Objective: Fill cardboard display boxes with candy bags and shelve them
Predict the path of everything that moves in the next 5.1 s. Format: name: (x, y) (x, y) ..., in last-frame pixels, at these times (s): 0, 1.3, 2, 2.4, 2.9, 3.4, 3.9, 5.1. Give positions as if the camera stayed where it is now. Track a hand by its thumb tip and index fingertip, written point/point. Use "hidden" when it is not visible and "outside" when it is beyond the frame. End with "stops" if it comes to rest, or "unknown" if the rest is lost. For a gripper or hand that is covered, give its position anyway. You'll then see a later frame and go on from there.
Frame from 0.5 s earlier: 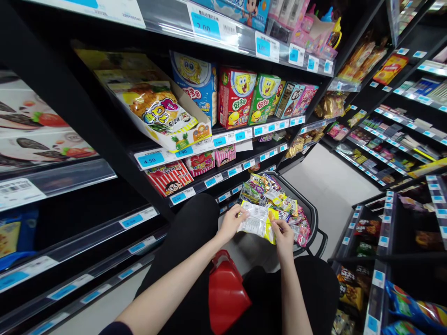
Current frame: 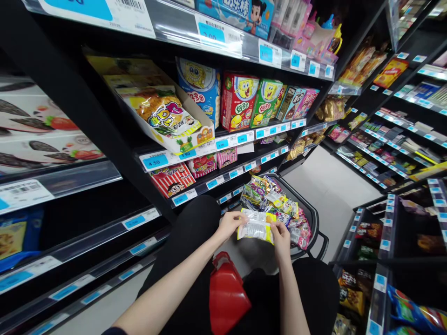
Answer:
right hand: (273, 222)/(271, 223) (279, 224)/(277, 227) (278, 223)/(277, 227) (278, 225)/(276, 227) (278, 222)/(278, 221) (277, 225)/(277, 227) (276, 224)/(280, 218) (270, 226)/(273, 221)

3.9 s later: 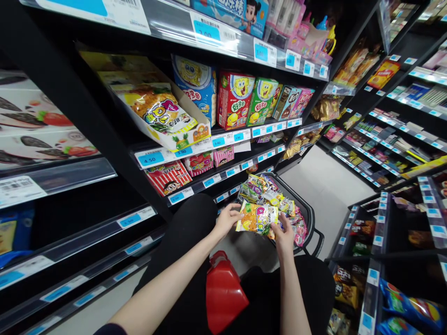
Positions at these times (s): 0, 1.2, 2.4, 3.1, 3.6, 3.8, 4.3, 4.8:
yellow pineapple gummy candy bag: (257, 219) (253, 221) (258, 224) (255, 225) (253, 225) (253, 225) (252, 227) (257, 224)
left hand: (246, 215)/(243, 209) (246, 216)/(240, 210) (246, 210)/(248, 217) (249, 219)/(251, 215) (244, 209)/(247, 213) (244, 208)/(246, 215) (242, 212)/(241, 215) (244, 213)/(238, 225)
right hand: (272, 221)/(276, 215) (266, 224)/(269, 219) (270, 220)/(268, 220) (276, 225)/(272, 216) (264, 221)/(261, 223) (264, 221)/(262, 224) (264, 222)/(262, 226) (268, 223)/(268, 229)

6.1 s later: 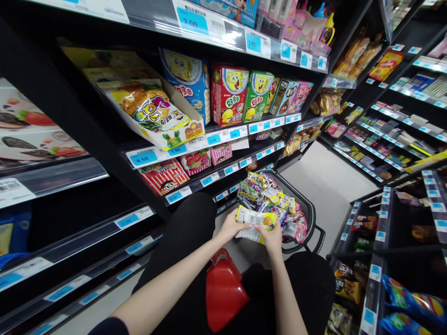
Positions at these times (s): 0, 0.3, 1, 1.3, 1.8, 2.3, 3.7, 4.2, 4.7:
yellow pineapple gummy candy bag: (256, 223) (255, 225) (257, 223) (259, 217) (263, 223) (263, 217) (256, 218) hidden hidden
yellow pineapple gummy candy bag: (148, 109) (148, 109) (148, 109) (148, 109) (148, 109) (148, 109) (148, 109) (148, 109) (159, 115)
left hand: (253, 227)/(248, 215) (251, 219)/(249, 217) (248, 214)/(248, 204) (243, 219)/(251, 213) (247, 216)/(247, 223) (245, 209)/(247, 220) (247, 215)/(245, 205) (239, 218)/(245, 217) (136, 105)/(144, 96)
right hand: (257, 224)/(266, 217) (262, 219)/(265, 217) (274, 218)/(274, 210) (278, 222)/(275, 217) (277, 219)/(275, 223) (277, 219)/(278, 224) (270, 219)/(271, 216) unknown

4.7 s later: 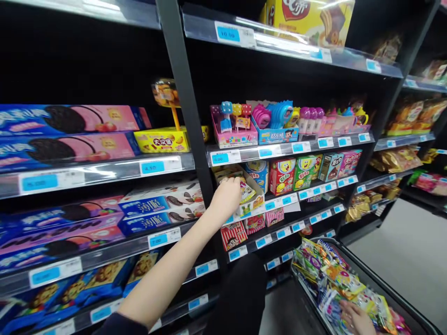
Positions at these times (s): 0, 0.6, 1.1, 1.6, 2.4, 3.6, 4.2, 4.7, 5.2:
yellow pineapple gummy candy bag: (244, 191) (239, 193) (249, 183) (318, 307) (318, 308) (315, 308) (318, 308) (316, 306) (312, 310)
left hand: (238, 190)/(241, 184) (248, 180)/(237, 176) (238, 176)/(239, 173) (297, 286)/(304, 285) (304, 304)/(302, 272) (299, 282)/(295, 292) (306, 288)/(306, 299) (302, 290)/(300, 294) (298, 288)/(295, 285)

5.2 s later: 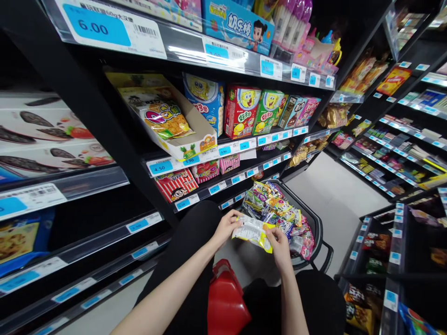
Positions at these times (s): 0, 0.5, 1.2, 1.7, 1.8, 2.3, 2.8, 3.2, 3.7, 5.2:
yellow pineapple gummy candy bag: (254, 233) (256, 231) (262, 222) (257, 227) (255, 229) (253, 232) (250, 234) (257, 237) (261, 237) (256, 232)
left hand: (244, 222)/(242, 220) (243, 221)/(242, 219) (248, 223)/(249, 224) (245, 214)/(241, 225) (244, 214)/(241, 223) (240, 211)/(240, 222) (244, 225)/(249, 220) (253, 227)/(251, 210) (249, 219)/(248, 226) (246, 219)/(247, 219)
right hand: (268, 228)/(268, 233) (273, 229)/(272, 226) (274, 227)/(272, 230) (272, 225)/(269, 224) (269, 227)/(266, 223) (268, 224)/(261, 228) (265, 242)/(265, 239) (267, 233)/(269, 226) (272, 227)/(271, 228) (268, 227)/(265, 227)

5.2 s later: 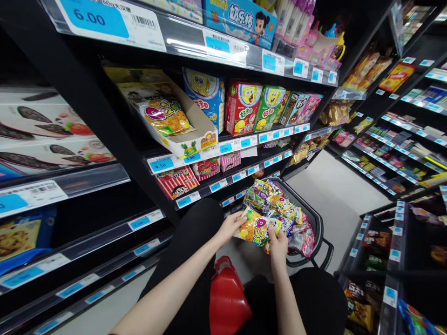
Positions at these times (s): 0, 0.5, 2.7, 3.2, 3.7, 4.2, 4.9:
yellow pineapple gummy candy bag: (161, 112) (161, 112) (180, 123) (192, 116) (269, 240) (262, 237) (261, 229)
left hand: (247, 216)/(248, 217) (238, 211)/(240, 223) (180, 92)/(178, 92) (168, 99)/(173, 95) (278, 260)/(282, 243) (254, 237)/(256, 217) (251, 226)/(253, 222)

